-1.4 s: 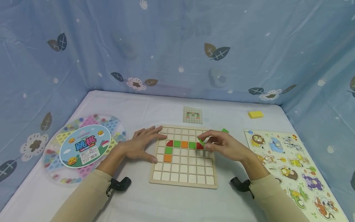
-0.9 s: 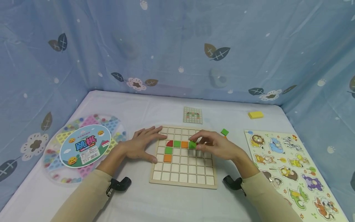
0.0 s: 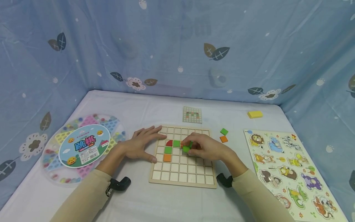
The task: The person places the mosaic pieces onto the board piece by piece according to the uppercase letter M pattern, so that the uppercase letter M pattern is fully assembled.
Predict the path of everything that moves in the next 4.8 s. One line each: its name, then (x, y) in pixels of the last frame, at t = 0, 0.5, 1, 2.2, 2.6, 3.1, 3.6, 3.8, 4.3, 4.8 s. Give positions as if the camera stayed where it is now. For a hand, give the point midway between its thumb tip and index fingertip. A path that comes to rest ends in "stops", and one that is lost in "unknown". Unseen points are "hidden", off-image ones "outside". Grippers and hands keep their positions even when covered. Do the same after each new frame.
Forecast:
green square mosaic tile: (224, 131) (224, 131) (224, 131) (224, 131) (224, 131) (224, 131) (224, 131) (224, 131) (226, 133) (230, 136)
right hand: (185, 150) (184, 151) (184, 152) (197, 149) (206, 144) (217, 138) (225, 133) (227, 133) (227, 135) (231, 137)

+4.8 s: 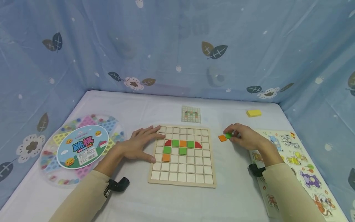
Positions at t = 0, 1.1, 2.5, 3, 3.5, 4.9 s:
green square mosaic tile: (229, 136) (222, 138) (203, 145) (201, 149) (199, 150) (198, 153)
right hand: (230, 137) (224, 139) (204, 147) (200, 150) stops

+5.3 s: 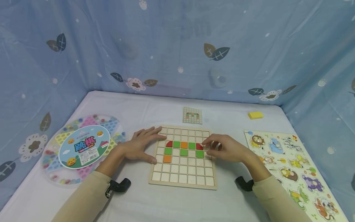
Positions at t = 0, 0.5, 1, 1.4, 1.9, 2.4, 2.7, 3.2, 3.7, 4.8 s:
orange square mosaic tile: (224, 139) (224, 139) (224, 139) (224, 140) (224, 143) (221, 143) (220, 143) (215, 146) (206, 150) (200, 160)
right hand: (206, 151) (214, 147) (220, 144) (224, 142) (224, 144) (221, 143) (221, 144) (215, 146) (207, 152) (199, 162)

